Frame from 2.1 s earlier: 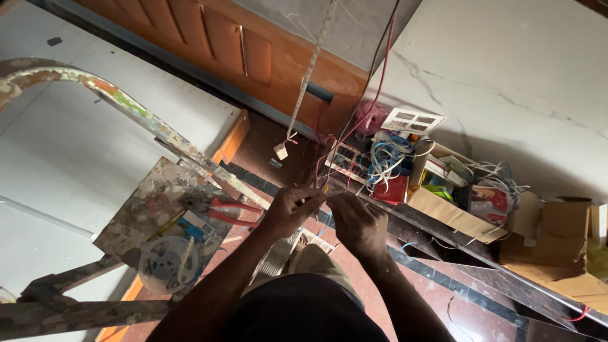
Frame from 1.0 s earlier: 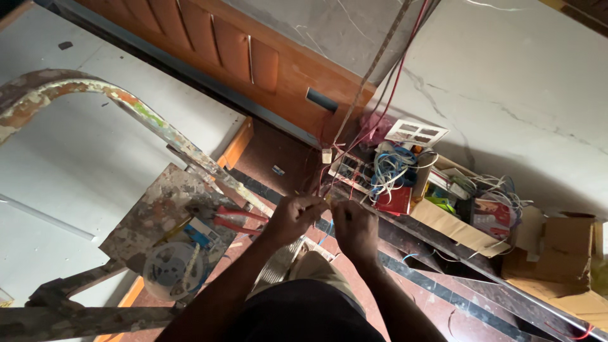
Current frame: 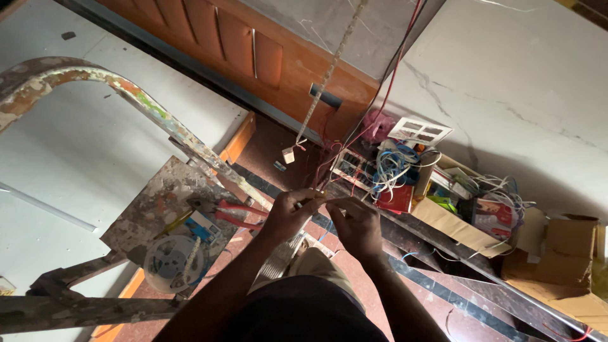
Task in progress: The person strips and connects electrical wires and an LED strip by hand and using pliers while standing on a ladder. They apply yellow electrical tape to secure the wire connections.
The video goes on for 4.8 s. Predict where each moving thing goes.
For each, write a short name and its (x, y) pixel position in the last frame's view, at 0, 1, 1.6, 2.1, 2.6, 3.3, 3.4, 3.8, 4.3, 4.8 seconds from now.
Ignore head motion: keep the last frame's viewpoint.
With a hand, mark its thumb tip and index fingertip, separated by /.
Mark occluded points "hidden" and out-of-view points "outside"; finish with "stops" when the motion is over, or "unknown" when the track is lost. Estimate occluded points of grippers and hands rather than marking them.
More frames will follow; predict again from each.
yellow electrical tape roll: (340, 217) (323, 223) (331, 219) hidden hidden hidden hidden hidden (337, 240) (330, 237)
red and black wires with small white modules: (320, 187) (308, 196) (308, 199) (308, 199) (311, 196) (319, 194) (319, 195) (320, 193) (322, 195) (317, 195)
left hand: (321, 202)/(324, 198) (302, 233)/(301, 208) (303, 214)/(305, 213) (307, 209)/(308, 210) (310, 199)/(307, 189) (299, 203)/(280, 195) (309, 210)/(308, 207) (318, 216)/(320, 208) (323, 219)/(325, 208) (321, 215)/(320, 212)
right hand: (331, 207)/(331, 202) (307, 202)/(306, 198) (318, 194)/(318, 192) (318, 195)/(322, 184) (314, 209)/(319, 204) (320, 210)/(322, 210) (321, 211)/(322, 210) (327, 215)/(323, 210) (326, 213)/(324, 215) (339, 225)/(330, 209)

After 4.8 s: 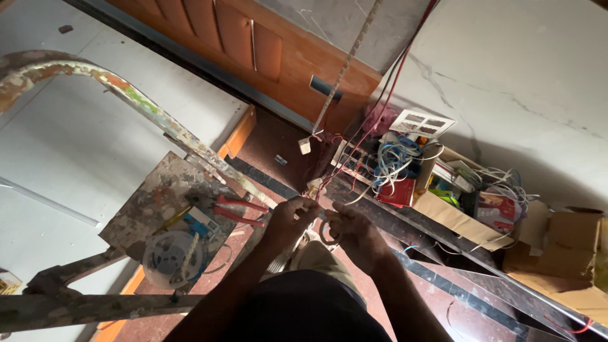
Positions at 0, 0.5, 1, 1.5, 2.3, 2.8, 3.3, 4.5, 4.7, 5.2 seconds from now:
yellow electrical tape roll: (329, 233) (325, 213) (321, 218) (322, 223) (348, 206) (346, 205) (372, 195) (352, 176) (354, 175) (360, 170)
red and black wires with small white modules: (315, 190) (311, 186) (314, 189) (317, 195) (314, 192) (322, 192) (335, 182) (326, 176) stops
left hand: (319, 211)/(318, 207) (314, 204)/(316, 200) (318, 207)/(317, 208) (315, 213)/(315, 215) (319, 209)/(316, 203) (333, 216)/(327, 192) (339, 201)/(342, 191) (335, 186)/(333, 190) (334, 184)/(332, 190) (338, 188)/(336, 191)
right hand: (337, 221)/(329, 205) (323, 217)/(334, 191) (317, 232)/(335, 186) (328, 218)/(329, 200) (339, 215)/(335, 207) (330, 207)/(334, 204) (352, 198)/(356, 191) (355, 175)/(341, 176) (349, 176)/(337, 179) (353, 178)/(349, 177)

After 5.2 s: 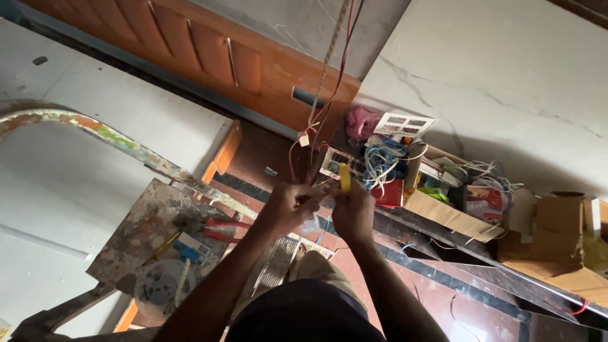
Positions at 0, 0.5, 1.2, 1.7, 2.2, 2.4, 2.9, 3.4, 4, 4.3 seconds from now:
yellow electrical tape roll: (345, 178) (347, 183) (320, 192) (325, 210) (331, 189) (324, 208) (325, 191) (332, 173) (322, 189) (323, 201)
red and black wires with small white modules: (308, 183) (306, 185) (300, 182) (300, 184) (310, 185) (304, 177) (306, 180) (307, 177) (303, 171) (302, 171)
left hand: (324, 197)/(323, 199) (317, 200)/(318, 197) (314, 196)/(313, 178) (314, 199)/(317, 193) (321, 208)/(321, 208) (314, 195)/(314, 192) (316, 199)/(317, 197) (315, 193)/(315, 196) (313, 187)/(314, 182) (312, 184)/(311, 185)
right hand: (338, 186)/(334, 185) (340, 193)/(332, 192) (323, 208)/(322, 203) (332, 221)/(330, 207) (350, 183)/(328, 181) (342, 211)/(330, 208) (333, 200)/(344, 196) (350, 181)/(349, 183) (329, 193)/(342, 189) (330, 203)/(344, 200)

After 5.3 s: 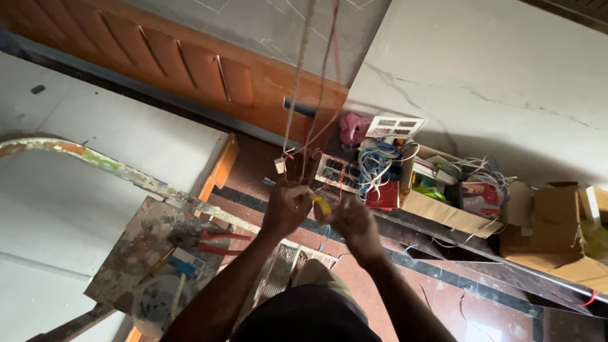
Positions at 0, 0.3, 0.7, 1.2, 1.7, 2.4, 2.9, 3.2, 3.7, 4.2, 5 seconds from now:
yellow electrical tape roll: (322, 210) (323, 216) (313, 191) hidden hidden hidden hidden hidden (177, 246) stops
red and black wires with small white modules: (300, 181) (302, 187) (294, 176) (289, 170) (287, 170) (267, 194) (276, 200) (287, 187) (302, 186) (295, 193) (293, 199)
left hand: (311, 194)/(310, 195) (315, 197)/(314, 195) (311, 193)/(309, 182) (307, 188)/(306, 191) (294, 169)/(293, 169) (268, 184)/(270, 190) (281, 190)/(284, 192) (281, 200)/(281, 197) (297, 202)/(296, 201) (295, 206)/(301, 208) (294, 210)/(304, 208)
right hand: (326, 211)/(343, 211) (325, 219)/(327, 194) (315, 203)/(322, 189) (299, 207)/(299, 203) (232, 292)/(228, 276) (260, 290)/(264, 282) (288, 219)/(283, 195) (307, 207)/(309, 189) (306, 217)/(306, 206) (306, 224)/(304, 201) (306, 222)/(302, 195)

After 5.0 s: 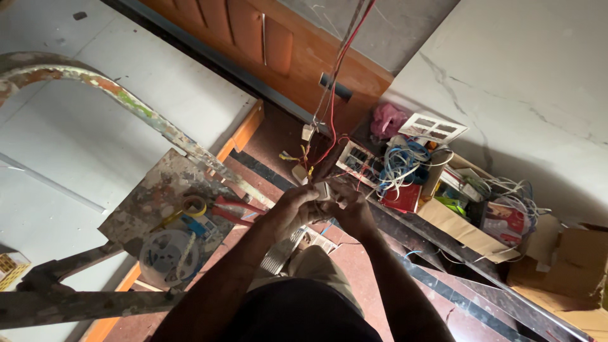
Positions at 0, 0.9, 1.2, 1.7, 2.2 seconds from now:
red and black wires with small white modules: (315, 181) (320, 176) (320, 180) (335, 187) (323, 180)
left hand: (316, 192)/(325, 193) (314, 185)/(326, 184) (324, 193)/(329, 190) (329, 207)/(307, 195) (324, 199)/(328, 199)
right hand: (324, 206)/(325, 179) (334, 190)/(321, 176) (336, 195)/(322, 184) (342, 199)/(328, 192) (335, 197)/(326, 186)

